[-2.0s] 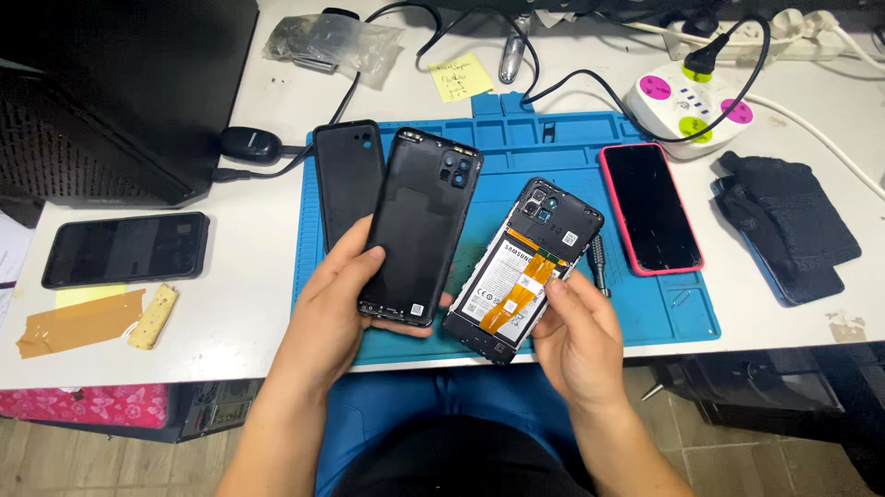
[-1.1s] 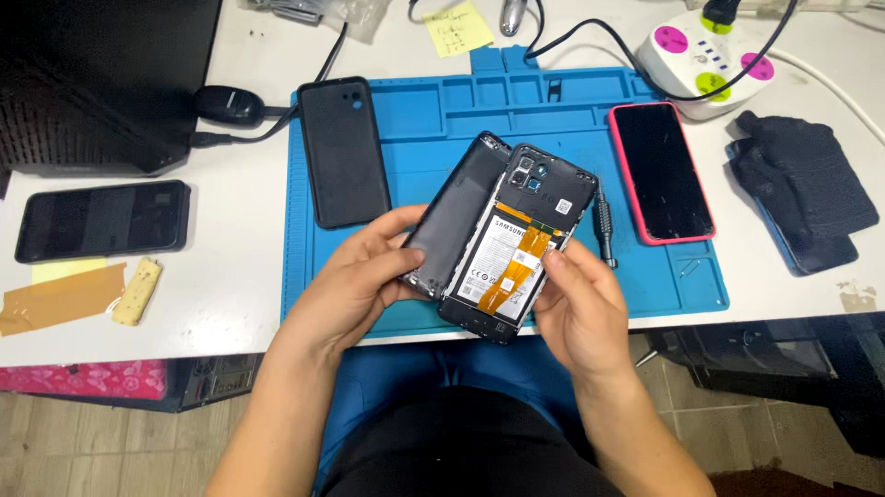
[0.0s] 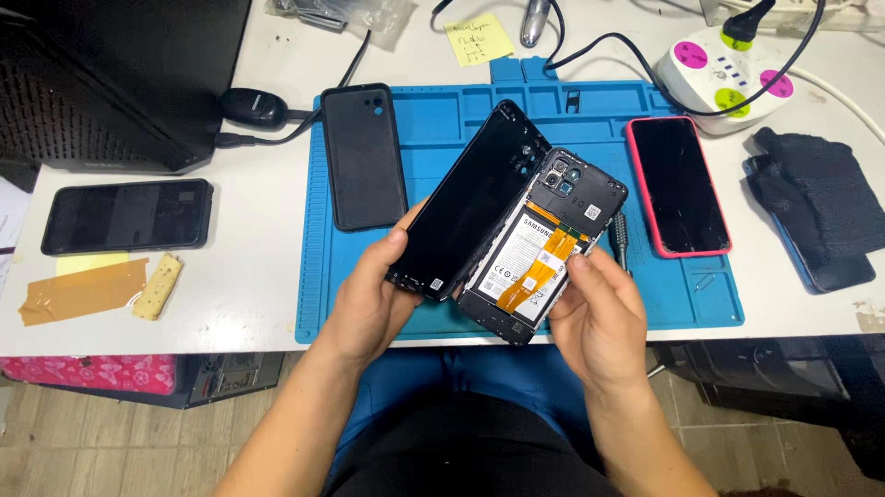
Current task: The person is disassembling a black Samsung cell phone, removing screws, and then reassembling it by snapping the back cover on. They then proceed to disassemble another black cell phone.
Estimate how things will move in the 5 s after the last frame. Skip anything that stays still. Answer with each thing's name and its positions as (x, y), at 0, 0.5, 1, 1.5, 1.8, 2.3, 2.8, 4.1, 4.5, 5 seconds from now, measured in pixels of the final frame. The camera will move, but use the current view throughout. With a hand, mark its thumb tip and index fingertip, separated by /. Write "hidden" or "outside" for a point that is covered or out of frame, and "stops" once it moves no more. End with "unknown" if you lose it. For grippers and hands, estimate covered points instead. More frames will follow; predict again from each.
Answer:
black phone back cover: (466, 202) (469, 199) (535, 226) (548, 227) (541, 239) (521, 254) (513, 267) (471, 248) (493, 252) (514, 255)
black Samsung phone body: (539, 248) (540, 246) (561, 253) (556, 236) (541, 243) (523, 258) (516, 270) (480, 255) (497, 262) (515, 261)
left hand: (407, 231)/(452, 193) (414, 239)/(452, 191) (521, 314)/(526, 227) (532, 311)/(552, 244) (511, 251)/(500, 182) (540, 162)/(550, 170) (552, 188)/(563, 204) (454, 257)/(478, 208) (460, 291)/(477, 238) (477, 296)/(490, 247)
right hand: (578, 255)/(553, 236) (572, 254)/(547, 237) (561, 253)/(531, 231) (560, 257)/(533, 222) (551, 258)/(529, 231) (535, 266)/(513, 247) (529, 284)/(531, 301) (516, 283)/(545, 205) (543, 261)/(546, 237) (546, 262)/(559, 242)

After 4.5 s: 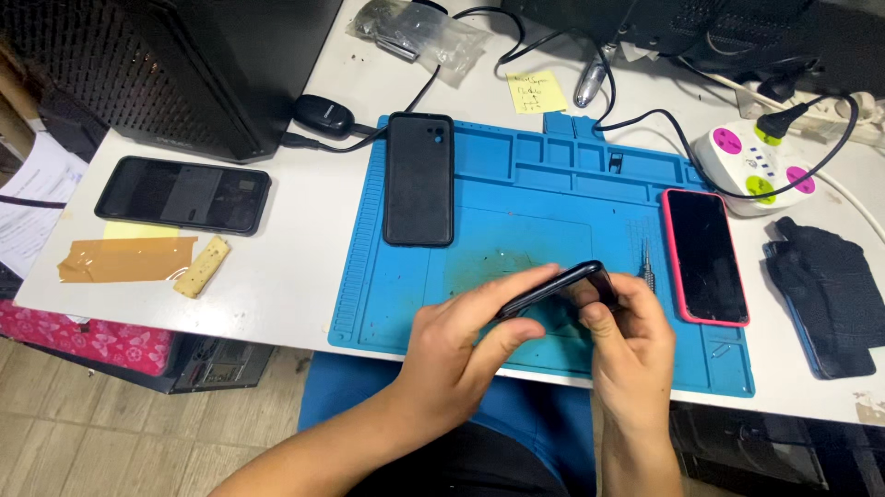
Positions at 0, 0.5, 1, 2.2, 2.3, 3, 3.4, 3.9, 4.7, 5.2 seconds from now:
black phone back cover: (548, 287) (568, 294) (562, 281) (597, 323) (598, 327) (583, 344) (607, 328) (585, 314) (585, 338) (560, 311)
black Samsung phone body: (550, 297) (568, 299) (562, 291) (596, 328) (597, 333) (584, 350) (606, 334) (584, 321) (584, 342) (558, 318)
left hand: (529, 318)/(548, 272) (552, 324)/(566, 282) (531, 296)/(570, 268) (552, 344)/(571, 310) (549, 346)/(571, 313) (543, 353)/(573, 324) (576, 354)/(590, 319) (551, 338)/(561, 302) (537, 341)/(557, 320) (547, 332)/(567, 313)
right hand: (587, 304)/(589, 282) (585, 305)/(598, 288) (571, 306)/(575, 302) (628, 331)/(608, 314) (631, 338)/(609, 319) (629, 358)/(606, 345) (624, 343)/(594, 312) (616, 321)/(603, 305) (666, 357)/(616, 327) (579, 379)/(638, 266)

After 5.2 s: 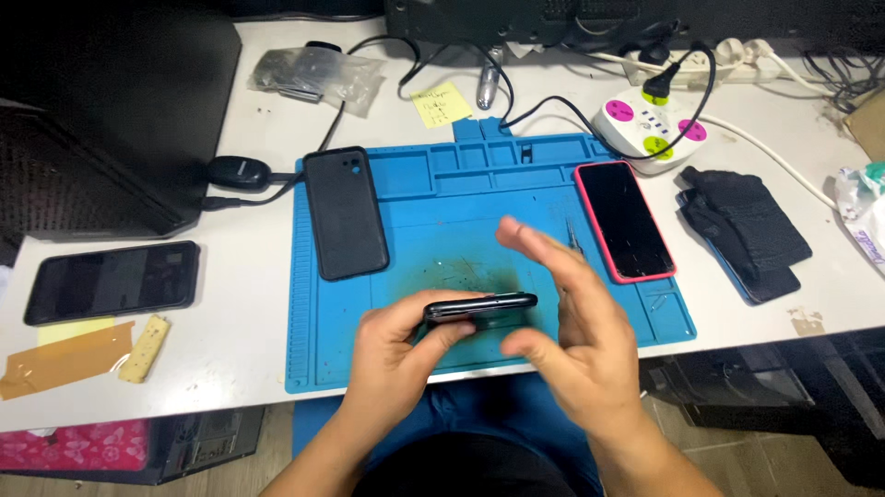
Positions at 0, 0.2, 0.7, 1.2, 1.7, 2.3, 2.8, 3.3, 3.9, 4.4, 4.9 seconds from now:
black phone back cover: (480, 302) (476, 303) (463, 286) (449, 318) (436, 312) (420, 332) (402, 329) hidden hidden hidden hidden
black Samsung phone body: (480, 309) (476, 308) (460, 297) (449, 322) (436, 316) (420, 334) (403, 333) (457, 267) (436, 275) (435, 287) (445, 298)
left hand: (472, 324)/(486, 302) (477, 328)/(481, 310) (443, 316)/(447, 302) (420, 331)/(432, 312) (432, 326)/(431, 304) (425, 347)/(419, 323) (421, 345)/(411, 311) (430, 293)/(442, 287) (410, 265)/(427, 238) (451, 288)/(430, 250) (468, 312)/(453, 283)
right hand: (489, 362)/(519, 247) (518, 320)/(500, 271) (494, 339)/(508, 243) (499, 327)/(497, 310) (473, 315)/(468, 306) (436, 324)/(423, 317) (433, 323)/(422, 314) (493, 254)/(489, 241) (484, 272)/(472, 255) (492, 279)/(476, 261) (502, 296)/(496, 291)

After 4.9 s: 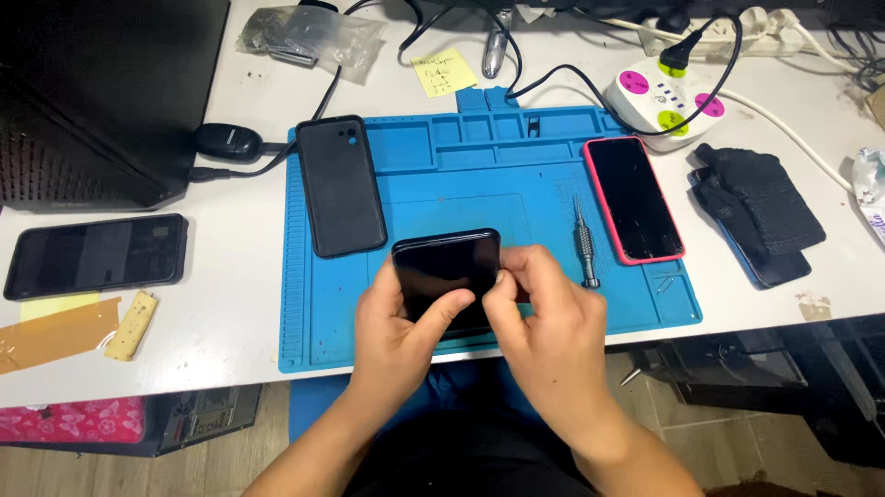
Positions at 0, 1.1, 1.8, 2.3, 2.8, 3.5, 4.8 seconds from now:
black phone back cover: hidden (410, 327) (419, 327) (429, 254) (485, 297) (483, 299) (461, 290)
black Samsung phone body: (448, 280) (407, 336) (416, 334) (421, 277) (485, 306) (483, 305) (458, 297)
left hand: (471, 295)/(456, 264) (451, 325)/(434, 308) (462, 324)/(448, 305) (413, 270)/(407, 248) (459, 315)/(444, 266) (446, 315)/(447, 298) (448, 307)/(442, 285)
right hand: (508, 279)/(502, 274) (460, 342)/(435, 312) (466, 332)/(440, 306) (485, 320)/(481, 271) (545, 317)/(524, 295) (528, 312)/(530, 262) (495, 323)/(486, 289)

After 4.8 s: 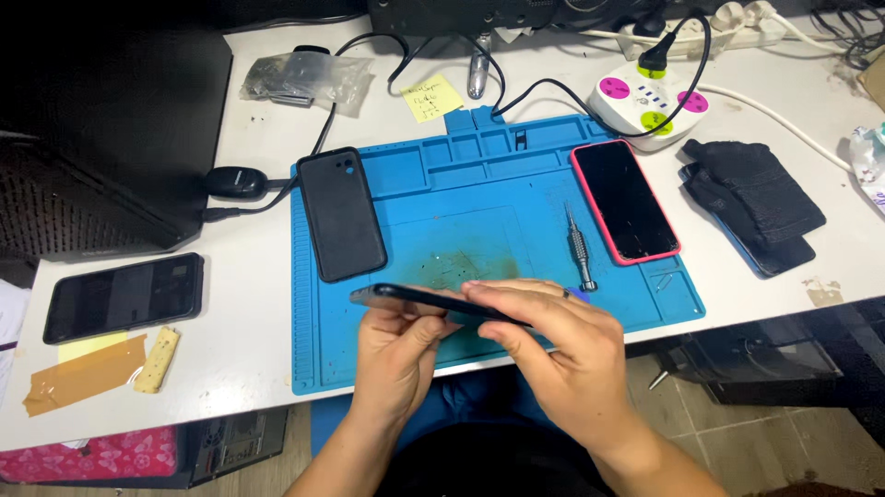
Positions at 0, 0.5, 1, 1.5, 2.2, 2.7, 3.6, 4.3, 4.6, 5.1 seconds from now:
black phone back cover: (449, 300) (441, 318) (450, 301) (450, 346) (352, 298) (387, 319) (396, 349) (393, 359) (392, 365) (393, 371)
black Samsung phone body: (447, 306) (441, 322) (447, 293) (450, 357) (351, 303) (387, 322) (397, 361) (394, 373) (393, 379) (393, 385)
metal precision screwdriver: (577, 244) (577, 244) (577, 244) (577, 244) (577, 244) (585, 230) (572, 312) (569, 319) stops
left hand: (441, 317)/(436, 297) (448, 323)/(441, 307) (434, 315)/(420, 276) (449, 340)/(443, 334) (382, 315)/(372, 300) (402, 333)/(389, 312) (370, 338)/(403, 341) (369, 348)/(399, 352) (356, 357)/(399, 358) (359, 370)/(399, 361)
right hand: (479, 327)/(469, 296) (476, 322)/(463, 302) (504, 322)/(498, 278) (516, 346)/(505, 330) (619, 257)/(616, 258) (586, 243)/(597, 228) (607, 333)/(610, 299) (621, 340)/(611, 314) (622, 329)/(612, 305) (632, 334)/(618, 311)

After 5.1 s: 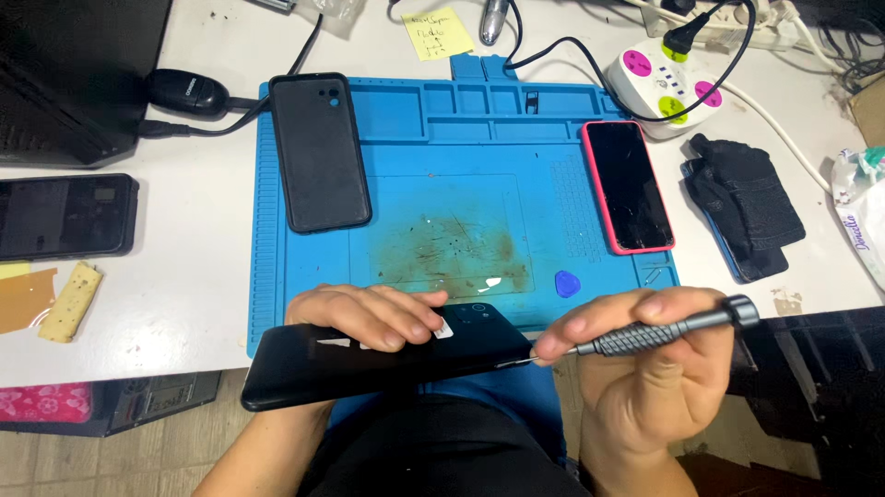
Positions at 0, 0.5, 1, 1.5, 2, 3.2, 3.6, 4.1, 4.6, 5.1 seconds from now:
black phone back cover: (387, 358) (399, 367) (413, 367) (365, 297) (398, 305) (397, 287) (396, 295) (401, 309) (403, 310) (412, 269)
black Samsung phone body: (387, 374) (399, 382) (412, 381) (365, 302) (398, 310) (397, 292) (396, 300) (401, 317) (403, 319) (410, 277)
metal precision screwdriver: (636, 340) (593, 303) (568, 297) (608, 212) (568, 237) stops
small black SIM tray: (532, 102) (532, 102) (532, 102) (532, 102) (534, 107) (552, 262) (554, 292) (543, 293) (527, 286) (515, 280)
left hand: (347, 353)/(395, 346) (339, 351)/(407, 344) (401, 358)/(427, 354) (387, 320)/(373, 297) (412, 321)/(399, 299) (410, 305)/(399, 285) (409, 310)/(397, 289) (409, 319)/(405, 303) (412, 316)/(415, 302) (437, 296)/(430, 276)
right hand: (675, 348)/(653, 318) (626, 295)/(590, 278) (587, 280)/(553, 271) (591, 224)/(608, 217) (547, 100)/(559, 102) (561, 269)/(595, 261) (570, 280)/(567, 256) (560, 281)/(547, 271) (543, 293)/(524, 276) (526, 274)/(510, 271)

